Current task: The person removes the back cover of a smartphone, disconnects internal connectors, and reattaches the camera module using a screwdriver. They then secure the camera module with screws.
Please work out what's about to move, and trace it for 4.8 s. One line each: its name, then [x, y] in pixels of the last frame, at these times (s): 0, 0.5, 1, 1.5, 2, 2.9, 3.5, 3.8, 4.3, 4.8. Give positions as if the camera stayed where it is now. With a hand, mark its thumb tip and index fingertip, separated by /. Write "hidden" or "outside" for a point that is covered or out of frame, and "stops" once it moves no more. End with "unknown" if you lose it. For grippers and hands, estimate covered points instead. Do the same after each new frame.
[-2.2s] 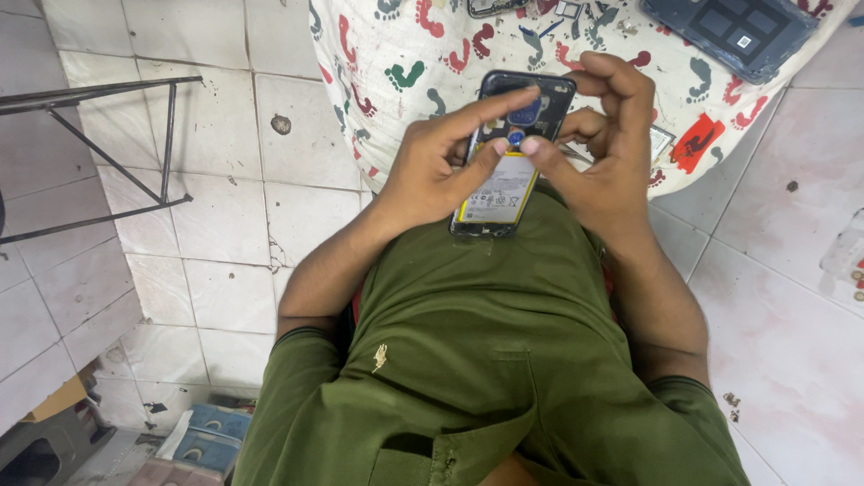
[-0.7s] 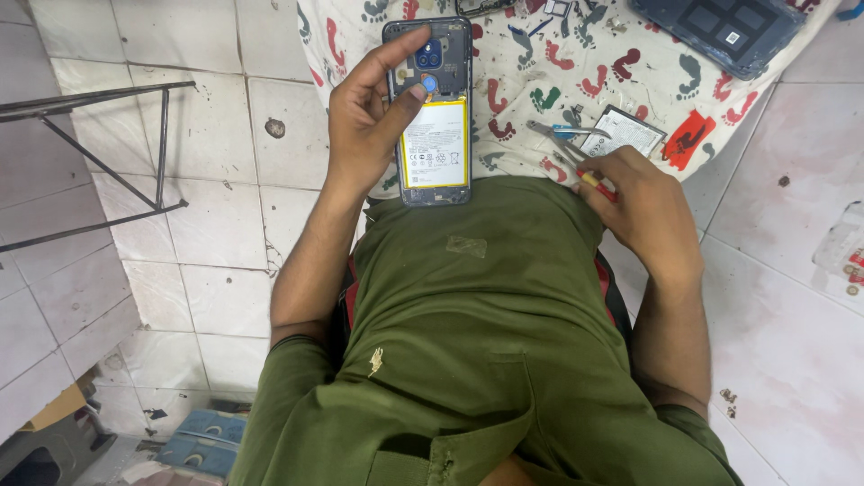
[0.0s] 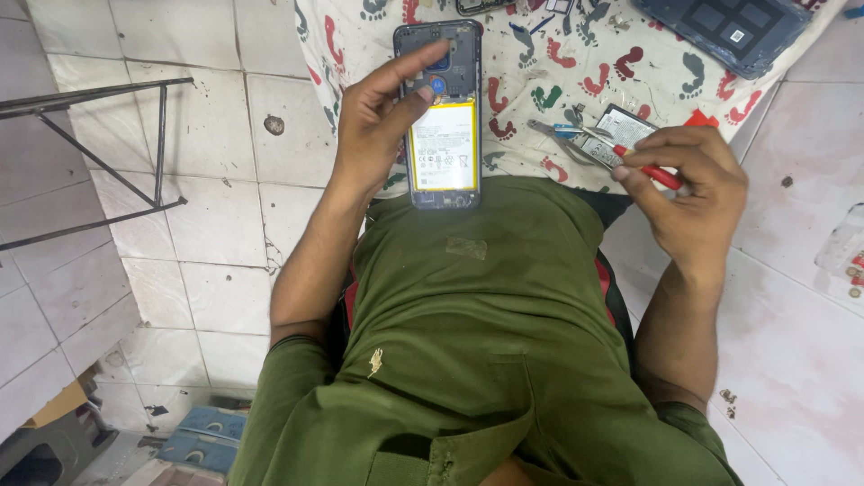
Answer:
opened smartphone with exposed battery: [441, 116] [494, 156] [509, 172] [509, 171] [512, 170] [515, 170] [515, 168] [515, 169] [515, 179] [517, 189]
red and yellow screwdriver: [645, 166] [737, 127] [640, 160] [623, 179] [613, 191] [611, 203] [615, 199] [610, 190] [616, 173] [624, 180]
left hand: [428, 94]/[437, 51] [485, 139]/[508, 105] [519, 206]/[519, 176] [506, 184]/[506, 168] [502, 178]/[506, 167] [495, 173]/[499, 173] [497, 171]/[501, 168] [500, 170]/[501, 167] [507, 171]/[506, 170] [509, 175]/[513, 171]
right hand: [626, 172]/[639, 162] [753, 136]/[795, 106] [633, 163]/[731, 136] [611, 186]/[721, 174] [601, 192]/[705, 185] [598, 211]/[665, 195] [598, 200]/[660, 182] [599, 184]/[686, 197] [603, 181]/[695, 173] [611, 175]/[709, 181]

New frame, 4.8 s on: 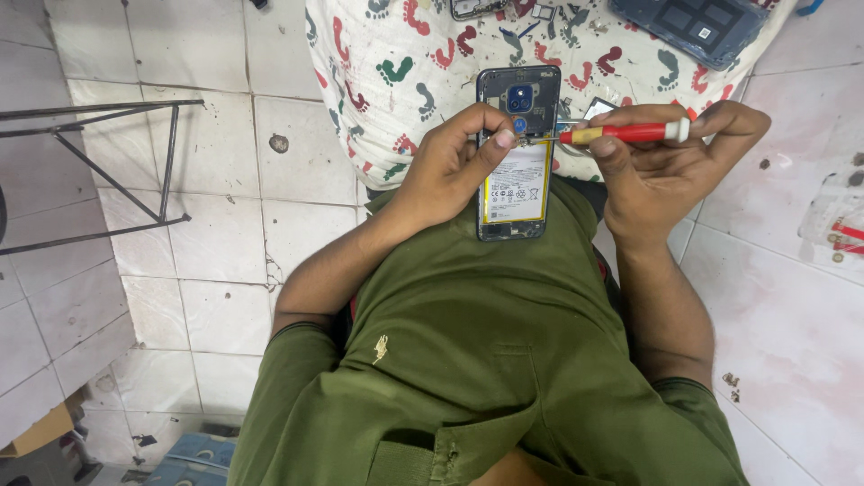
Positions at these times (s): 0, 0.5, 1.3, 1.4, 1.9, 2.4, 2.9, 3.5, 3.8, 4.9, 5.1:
opened smartphone with exposed battery: [516, 154] [512, 155] [493, 146] [489, 149] stops
red and yellow screwdriver: [613, 135] [607, 136] [600, 172] [579, 197] [550, 205] [544, 208] [528, 222] [514, 221] [525, 224] [514, 226] [516, 224]
left hand: [508, 140]/[511, 139] [507, 145]/[504, 147] [475, 102]/[510, 92] [474, 98]/[507, 96] [473, 100]/[506, 100] [475, 106]/[504, 102] [483, 117]/[505, 106] [461, 107]/[505, 106] [455, 109]/[507, 108] [461, 111]/[510, 104] [459, 109]/[506, 101]
right hand: [601, 131]/[689, 128] [596, 139]/[683, 129] [582, 170]/[676, 155] [563, 202]/[645, 188] [539, 215]/[605, 196] [533, 219]/[594, 198] [530, 234]/[564, 218] [507, 231]/[543, 214] [503, 232]/[550, 209] [494, 231]/[537, 218] [494, 235]/[534, 233]

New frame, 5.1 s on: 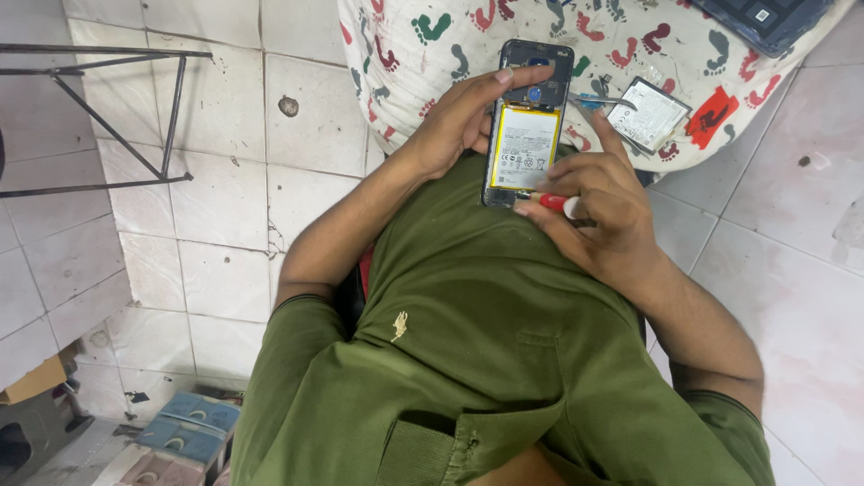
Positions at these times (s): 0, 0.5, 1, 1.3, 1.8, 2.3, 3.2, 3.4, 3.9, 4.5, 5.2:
opened smartphone with exposed battery: [527, 126] [525, 122] [542, 128] [549, 136] [547, 132] [545, 128] [540, 123] [540, 123] [535, 126] stops
red and yellow screwdriver: [552, 203] [544, 203] [661, 152] [670, 152] [683, 166] [651, 188] [646, 130] [639, 162] [572, 211] [570, 202] [580, 200]
left hand: [501, 74]/[548, 69] [501, 75]/[546, 68] [526, 158]/[543, 126] [544, 179]/[550, 155] [537, 158]/[543, 142] [536, 146]/[541, 138] [542, 123]/[554, 106] [497, 88]/[556, 73] [496, 77]/[558, 78] [497, 77]/[555, 75] [498, 76]/[552, 72]
right hand: [525, 213]/[573, 213] [524, 213]/[573, 212] [638, 162]/[758, 135] [649, 173]/[674, 122] [653, 173]/[716, 144] [614, 184]/[660, 159] [619, 136]/[738, 118] [612, 169]/[721, 146] [552, 213]/[631, 208] [549, 207]/[630, 199] [556, 202]/[635, 192]

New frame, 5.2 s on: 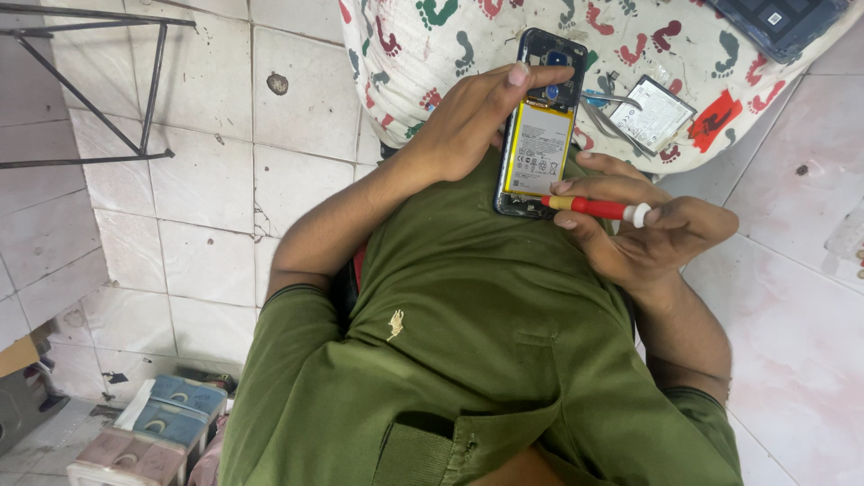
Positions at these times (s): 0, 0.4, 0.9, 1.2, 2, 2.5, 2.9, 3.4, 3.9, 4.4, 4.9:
opened smartphone with exposed battery: [541, 126] [555, 122] [565, 127] [567, 129] [566, 131] [564, 126] [573, 121] [586, 98] [571, 92] [561, 85] [557, 82]
red and yellow screwdriver: [590, 207] [647, 200] [689, 179] [683, 181] [683, 183] [671, 147] [670, 204] [619, 229] [588, 220] [574, 215] [570, 190]
left hand: [514, 73]/[567, 70] [549, 126]/[572, 99] [553, 166]/[556, 144] [554, 170]/[558, 144] [556, 156]/[559, 146] [569, 142]/[580, 114] [539, 69]/[575, 18] [558, 61]/[626, 80] [539, 44]/[613, 53] [529, 47]/[601, 41] [527, 39]/[595, 46]
right hand: [564, 207]/[648, 202] [627, 188]/[723, 200] [667, 175]/[778, 178] [663, 172]/[774, 178] [660, 176]/[751, 164] [649, 148]/[768, 147] [654, 199]/[749, 209] [591, 227]/[620, 212] [545, 219]/[561, 201] [540, 210]/[548, 198] [545, 196]/[638, 200]

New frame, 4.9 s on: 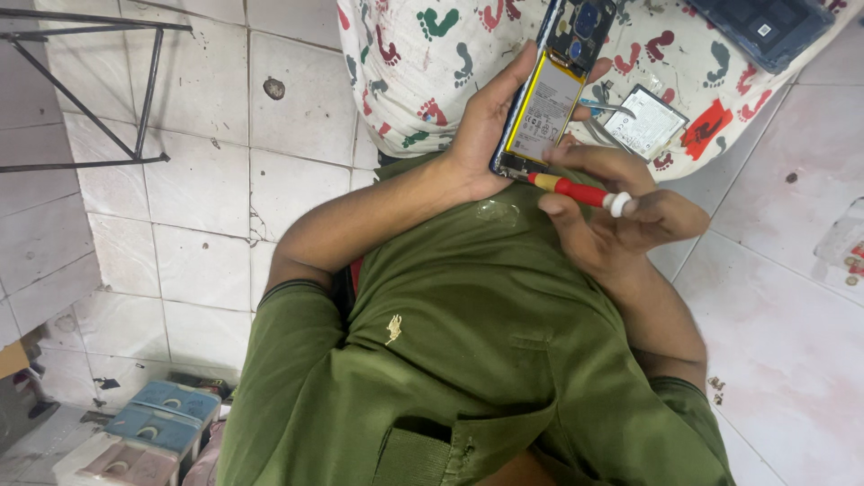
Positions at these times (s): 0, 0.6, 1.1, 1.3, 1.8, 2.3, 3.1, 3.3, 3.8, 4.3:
opened smartphone with exposed battery: [555, 85] [557, 82] [556, 82] [553, 79] [552, 75] [564, 79] [571, 106] [575, 112] stops
red and yellow screwdriver: [568, 189] [567, 187] [566, 189] [560, 184] [557, 188] [597, 172] [699, 154] [703, 163] [697, 163] [687, 185]
left hand: [525, 43]/[591, 50] [527, 38]/[597, 47] [521, 42]/[594, 45] [518, 36]/[593, 49] [517, 44]/[586, 45] [521, 44]/[597, 51] [571, 152]/[571, 141] [569, 154]/[564, 141] [565, 153]/[563, 143] [561, 140]/[556, 140]
right hand: [544, 195]/[636, 199] [556, 191]/[631, 197] [529, 202]/[632, 197] [528, 191]/[622, 188] [534, 182]/[604, 190] [575, 178]/[680, 169] [688, 152]/[797, 162] [688, 163]/[795, 173] [680, 162]/[787, 176] [667, 186]/[767, 201]

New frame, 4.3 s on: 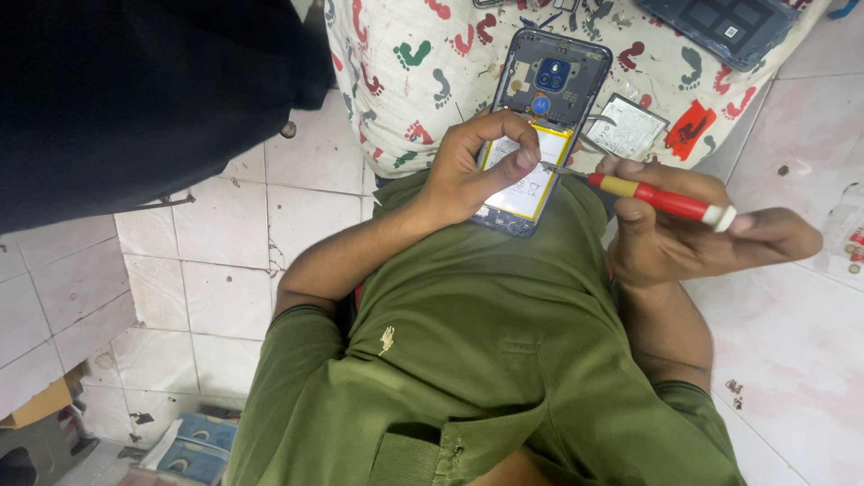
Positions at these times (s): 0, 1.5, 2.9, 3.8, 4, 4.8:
red and yellow screwdriver: [648, 194] [643, 173] [622, 169] [634, 162] [668, 159] [644, 167]
left hand: [532, 158]/[529, 158] [553, 180]/[544, 84] [549, 174]/[552, 98] [544, 154]/[553, 98] [546, 171]/[558, 129] [535, 164]/[534, 152]
right hand: [628, 196]/[725, 205] [607, 164]/[698, 198] [587, 161]/[670, 193] [611, 159]/[689, 188] [658, 159]/[761, 163] [635, 164]/[744, 155]

